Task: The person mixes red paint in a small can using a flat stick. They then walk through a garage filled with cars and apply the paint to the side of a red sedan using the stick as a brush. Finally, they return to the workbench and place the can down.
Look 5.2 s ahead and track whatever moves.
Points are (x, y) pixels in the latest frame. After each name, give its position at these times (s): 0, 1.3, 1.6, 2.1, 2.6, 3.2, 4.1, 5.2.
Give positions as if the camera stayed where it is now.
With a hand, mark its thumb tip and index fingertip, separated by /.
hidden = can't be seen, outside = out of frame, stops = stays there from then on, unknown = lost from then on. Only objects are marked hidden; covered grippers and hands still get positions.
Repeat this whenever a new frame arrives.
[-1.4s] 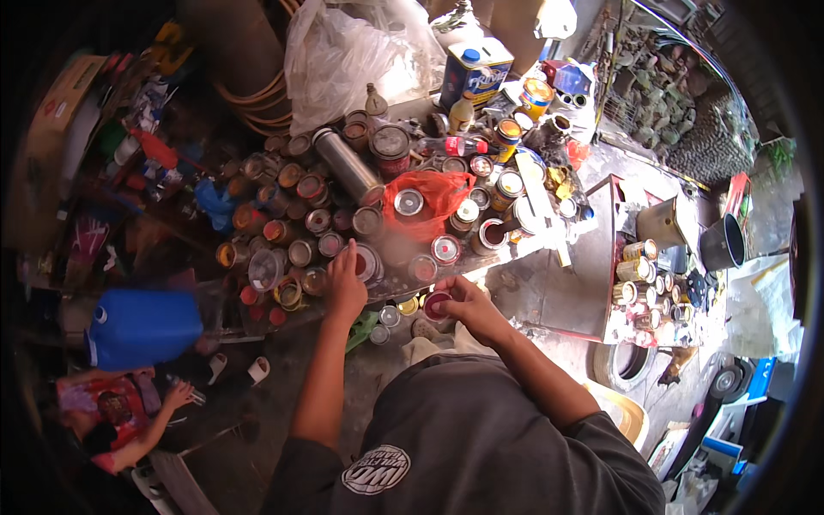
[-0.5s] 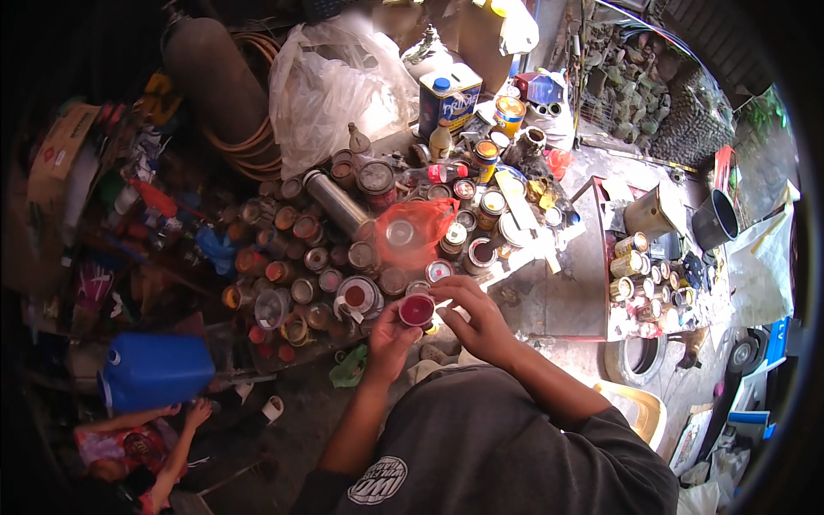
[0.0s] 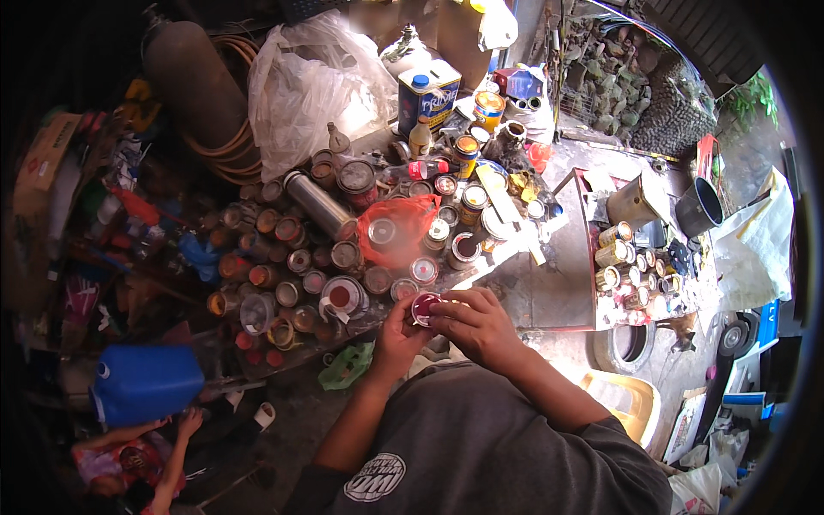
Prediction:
small plastic cup of red paint with flip lid: (426, 308) (421, 306) (423, 285) (438, 271) (445, 269) (452, 261) stops
flat mixing stick: (485, 246) (485, 246) (485, 246) (485, 246) (475, 241) (494, 229) stops
left hand: (434, 329)/(422, 293) (429, 321)/(417, 295) (434, 295)/(419, 275) (450, 280)/(432, 264) (454, 279)/(435, 264) (457, 270)/(443, 253) (454, 273)/(445, 250) (464, 267)/(443, 248)
right hand: (446, 333)/(432, 319) (457, 266)/(449, 278) (488, 292)/(485, 298) (489, 251)/(490, 231) (475, 246)/(479, 240) (503, 232)/(498, 224) stops

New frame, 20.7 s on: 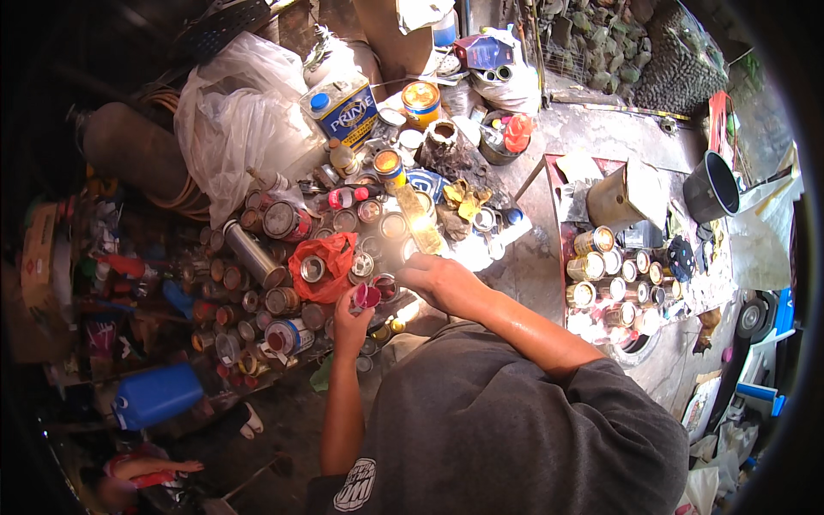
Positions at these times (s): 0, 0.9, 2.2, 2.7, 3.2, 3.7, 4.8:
small plastic cup of red paint with flip lid: (368, 297) (368, 300) (371, 303) (365, 303) (358, 307) (331, 300) (355, 301)
left hand: (372, 308)/(362, 287) (373, 309)/(363, 288) (378, 308)/(360, 297) (374, 307)/(352, 302) (369, 307)/(344, 307) (353, 307)/(318, 289) (354, 317)/(333, 284)
right hand: (410, 292)/(405, 281) (410, 288)/(401, 281) (408, 289)/(400, 280) (408, 289)/(399, 280) (408, 289)/(399, 281) (413, 287)/(401, 280) (393, 276)/(396, 268)

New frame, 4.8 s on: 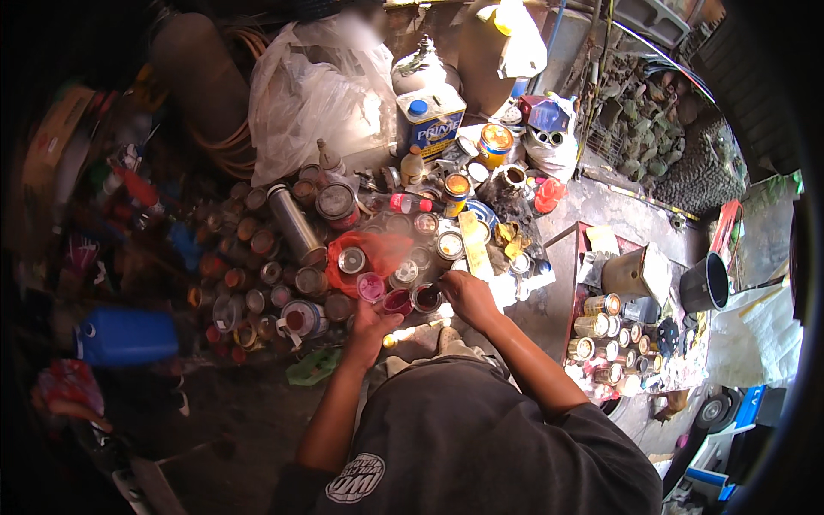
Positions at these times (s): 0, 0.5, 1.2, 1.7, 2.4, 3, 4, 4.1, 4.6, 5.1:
small plastic cup of red paint with flip lid: (395, 303) (387, 321) (346, 359) (273, 339) (288, 294) (277, 296) stops
left hand: (400, 317)/(383, 281) (386, 343)/(375, 310) (340, 366)/(324, 335) (269, 337)/(261, 329) (284, 291)/(276, 285) (400, 351)/(364, 317) (443, 314)/(413, 294) (445, 313)/(414, 293) (449, 312)/(413, 297) (444, 307)/(414, 295)
right hand: (440, 289)/(443, 282) (436, 289)/(445, 287) (455, 279)/(458, 283) (454, 277)/(465, 278) (451, 283)/(458, 283) (435, 297)/(438, 292) (433, 302)/(434, 298) (438, 299)/(438, 294) (434, 291)/(438, 287) (434, 303)/(435, 298)

